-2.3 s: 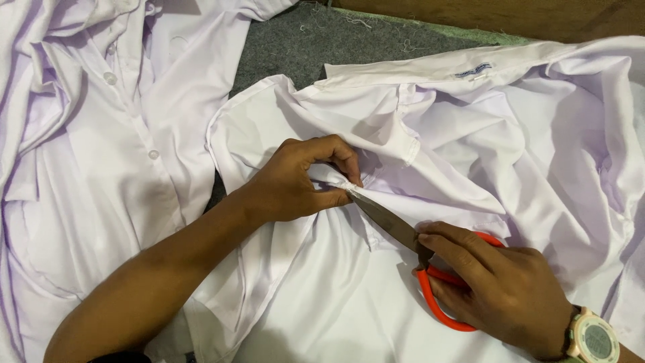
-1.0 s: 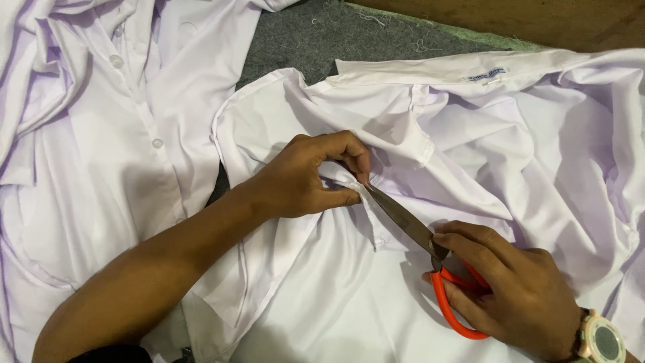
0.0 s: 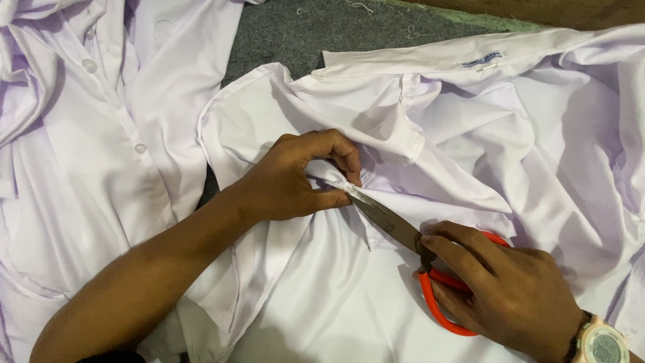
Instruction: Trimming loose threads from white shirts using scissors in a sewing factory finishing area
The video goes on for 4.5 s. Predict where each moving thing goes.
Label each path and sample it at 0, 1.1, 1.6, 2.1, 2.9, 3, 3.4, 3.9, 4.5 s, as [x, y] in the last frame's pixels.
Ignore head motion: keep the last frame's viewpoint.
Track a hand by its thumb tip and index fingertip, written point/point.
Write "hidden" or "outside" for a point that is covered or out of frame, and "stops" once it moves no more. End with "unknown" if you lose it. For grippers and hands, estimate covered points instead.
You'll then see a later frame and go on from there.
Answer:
red-handled scissors: [423, 249] [422, 247] [420, 246] [439, 249] [427, 255] stops
left hand: [349, 200]/[353, 174] [351, 201]/[354, 173] [353, 206]/[355, 174] [352, 203]/[362, 183] [352, 203]/[353, 192] stops
right hand: [430, 273]/[432, 236] [431, 274]/[428, 237] [434, 271]/[428, 236] [441, 277]/[447, 236] [436, 282]/[436, 244] stops

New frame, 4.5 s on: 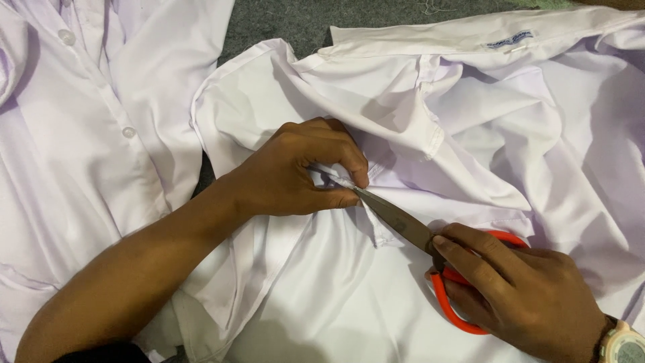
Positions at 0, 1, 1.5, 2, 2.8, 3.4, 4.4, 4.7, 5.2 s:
red-handled scissors: [433, 248] [438, 256] [432, 257] [454, 240] [444, 246] [438, 252] [438, 252] [443, 251] [448, 245]
left hand: [359, 198]/[362, 186] [370, 204]/[358, 215] [358, 207]/[357, 209] [268, 37]/[277, 35] [365, 191]/[360, 172] [341, 158]/[339, 168] [338, 188]/[359, 159] [359, 178]/[359, 154] [368, 169]/[356, 151]
right hand: [443, 273]/[445, 240] [441, 276]/[449, 250] [444, 269]/[445, 254] [452, 271]/[468, 231] [443, 271]/[458, 236] [444, 278]/[450, 241] [444, 282]/[452, 245] [446, 280]/[455, 242] [447, 273]/[457, 238]

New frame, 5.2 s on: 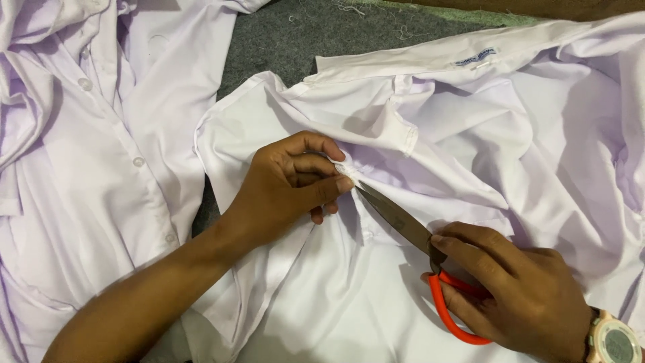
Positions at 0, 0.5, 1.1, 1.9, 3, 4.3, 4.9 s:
red-handled scissors: [434, 249] [434, 249] [432, 249] [426, 245] [428, 246] [552, 233] [461, 270]
left hand: [351, 181]/[340, 166] [354, 188]/[344, 170] [356, 192]/[346, 171] [359, 199]/[354, 176] [357, 201]/[349, 177] [353, 196]/[354, 176] [341, 184]/[349, 162]
right hand: [437, 276]/[442, 241] [435, 276]/[444, 240] [438, 272]/[442, 238] [428, 274]/[437, 235] [433, 270]/[439, 239] [541, 282]/[535, 229] [450, 310]/[465, 245]

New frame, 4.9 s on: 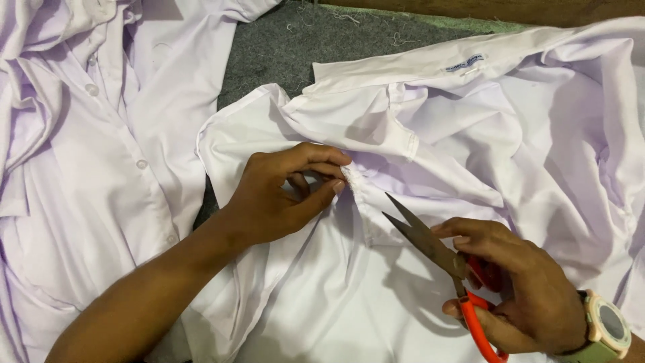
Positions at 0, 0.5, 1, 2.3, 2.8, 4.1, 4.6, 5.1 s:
red-handled scissors: [456, 266] [465, 261] [472, 257] [517, 257] [545, 258] [424, 270] [431, 261] [439, 250]
left hand: [339, 184]/[346, 162] [335, 178]/[340, 160] [370, 210]/[374, 209] [321, 189]/[351, 167] [336, 183]/[314, 207] [347, 209]/[364, 207] [359, 212]/[370, 201] [354, 212]/[360, 199]
right hand: [445, 306]/[458, 242] [456, 310]/[451, 242] [463, 307]/[460, 249] [490, 299]/[488, 230] [512, 300]/[518, 227] [436, 293]/[428, 252] [439, 288]/[439, 242] [445, 280]/[447, 231]

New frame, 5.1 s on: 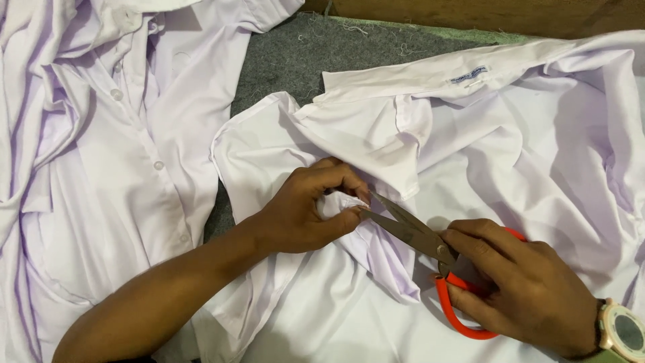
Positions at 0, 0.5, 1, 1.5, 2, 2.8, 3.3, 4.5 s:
left hand: [359, 212]/[365, 200] [362, 217]/[367, 209] [364, 227]/[369, 206] [366, 231]/[371, 209] [367, 232]/[370, 208] [365, 234]/[368, 213] [366, 238]/[369, 215] [356, 202]/[362, 199]
right hand: [449, 283]/[451, 233] [450, 288]/[444, 236] [450, 292]/[436, 235] [452, 292]/[434, 233] [452, 287]/[433, 232] [449, 291]/[431, 236] [451, 287]/[430, 233] [451, 285]/[444, 233]

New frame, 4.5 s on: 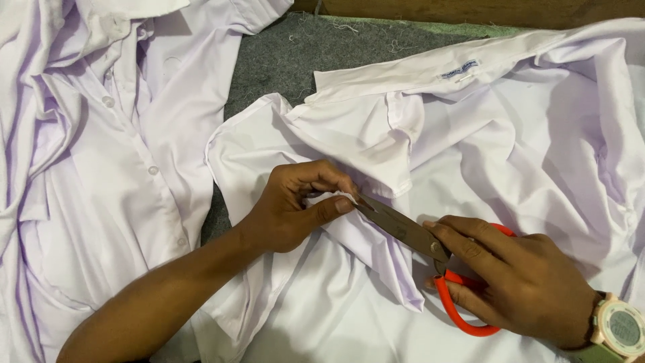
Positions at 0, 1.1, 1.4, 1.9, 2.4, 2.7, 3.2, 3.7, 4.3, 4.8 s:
red-handled scissors: [437, 250] [436, 253] [436, 255] [434, 256] [432, 257] [430, 260] stops
left hand: [348, 201]/[354, 198] [351, 208]/[357, 198] [349, 207]/[358, 197] [343, 204]/[346, 203] [352, 212]/[353, 207] [353, 217]/[352, 212] [355, 217]/[357, 214] [357, 225]/[363, 217] [357, 229]/[359, 218] [356, 230]/[360, 221]
right hand: [448, 281]/[438, 229] [447, 281]/[438, 232] [445, 285]/[435, 232] [445, 282]/[435, 234] [441, 284]/[428, 237] [440, 284]/[428, 237] [441, 286]/[425, 239] [442, 287]/[424, 238] [442, 289]/[427, 242] [440, 290]/[428, 243]

